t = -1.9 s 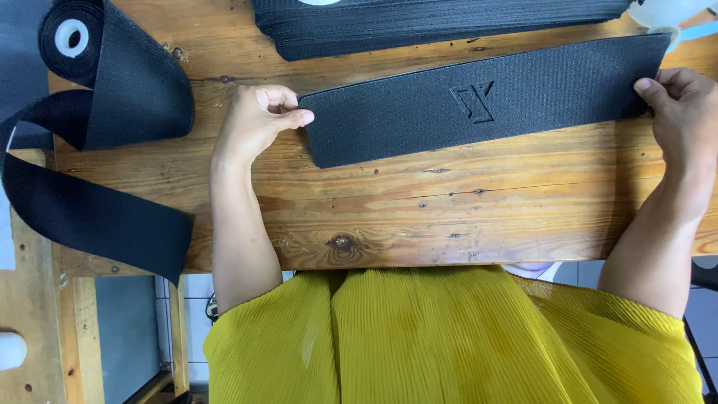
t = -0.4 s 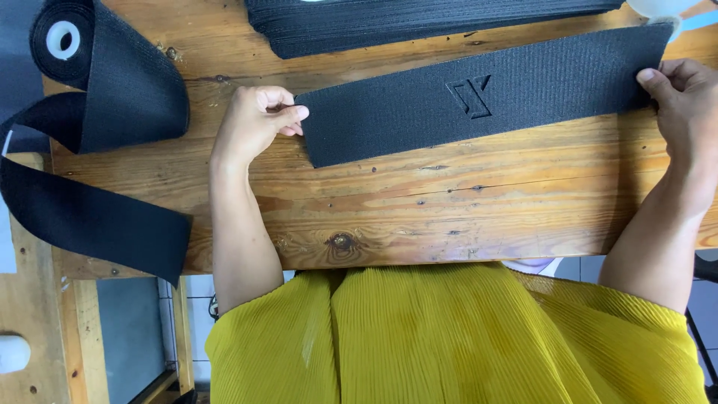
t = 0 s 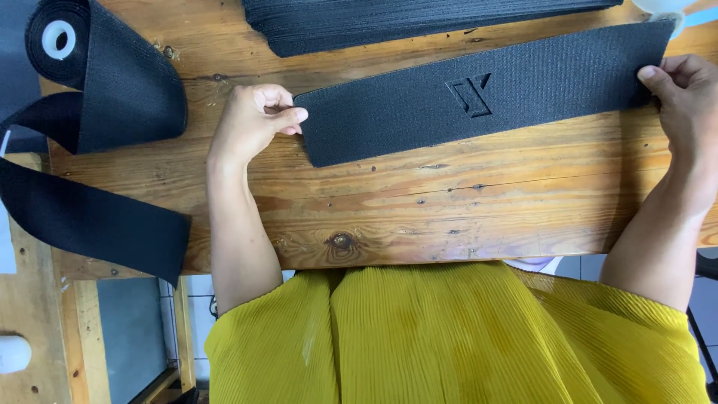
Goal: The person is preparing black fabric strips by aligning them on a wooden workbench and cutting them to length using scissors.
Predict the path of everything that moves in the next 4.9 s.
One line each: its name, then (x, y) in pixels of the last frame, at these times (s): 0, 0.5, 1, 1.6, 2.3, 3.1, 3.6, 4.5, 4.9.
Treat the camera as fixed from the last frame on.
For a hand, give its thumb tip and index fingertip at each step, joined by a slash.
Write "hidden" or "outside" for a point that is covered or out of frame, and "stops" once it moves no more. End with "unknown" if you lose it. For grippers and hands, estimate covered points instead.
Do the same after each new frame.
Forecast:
black fabric strip with embossed logo: (477, 94) (479, 94) (479, 94) (479, 94) (411, 107) (411, 109) (406, 116) (389, 130) (373, 122)
left hand: (305, 114)/(297, 118) (305, 113)/(291, 117) (307, 115)/(293, 121) (307, 115)/(295, 122) (235, 104)/(225, 107) (240, 108)/(229, 107) (237, 113)/(228, 113) (493, 78)/(493, 46) (536, 63)/(526, 63)
right hand: (643, 68)/(653, 71) (646, 69)/(656, 74) (649, 67)/(659, 73) (649, 67)/(659, 68) (578, 103)/(592, 112) (574, 106)/(584, 87) (580, 91)/(583, 103) (538, 107)/(538, 112) (528, 94)/(531, 107)

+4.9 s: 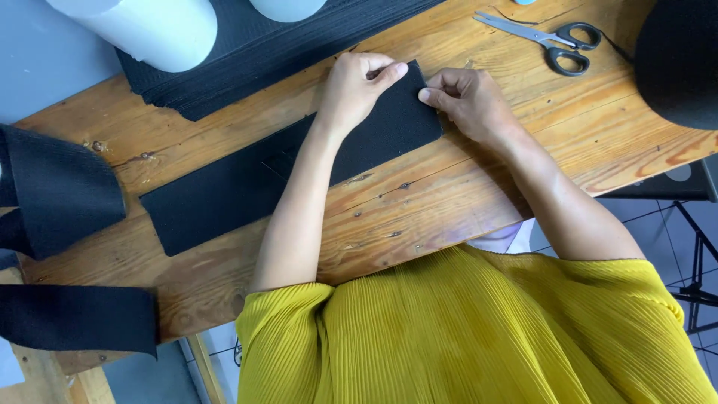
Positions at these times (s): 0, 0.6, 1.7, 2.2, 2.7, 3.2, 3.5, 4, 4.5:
left hand: (407, 68)/(406, 68) (395, 66)/(391, 65) (385, 64)/(383, 51) (388, 64)/(385, 53) (392, 65)/(387, 57) (393, 63)/(388, 57) (392, 69)/(387, 76) (387, 76)/(383, 90) (385, 84)/(386, 84)
right hand: (420, 93)/(427, 103) (403, 84)/(409, 96) (413, 108)/(420, 116) (415, 104)/(421, 120) (418, 111)/(430, 134) (415, 111)/(426, 130) (410, 119)/(424, 140) (412, 127)/(426, 150) (412, 132)/(424, 152)

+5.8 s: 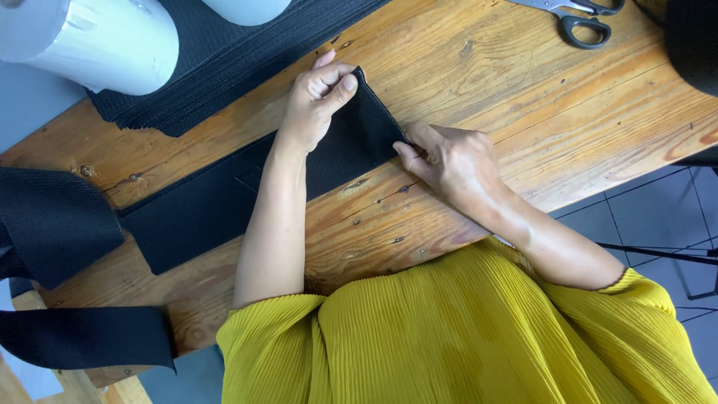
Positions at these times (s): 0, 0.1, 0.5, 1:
left hand: (358, 78)/(343, 102) (358, 78)/(348, 101) (371, 75)/(375, 74) (371, 77)/(377, 80)
right hand: (399, 143)/(426, 152) (398, 143)/(424, 151) (402, 137)/(413, 160) (404, 137)/(414, 160)

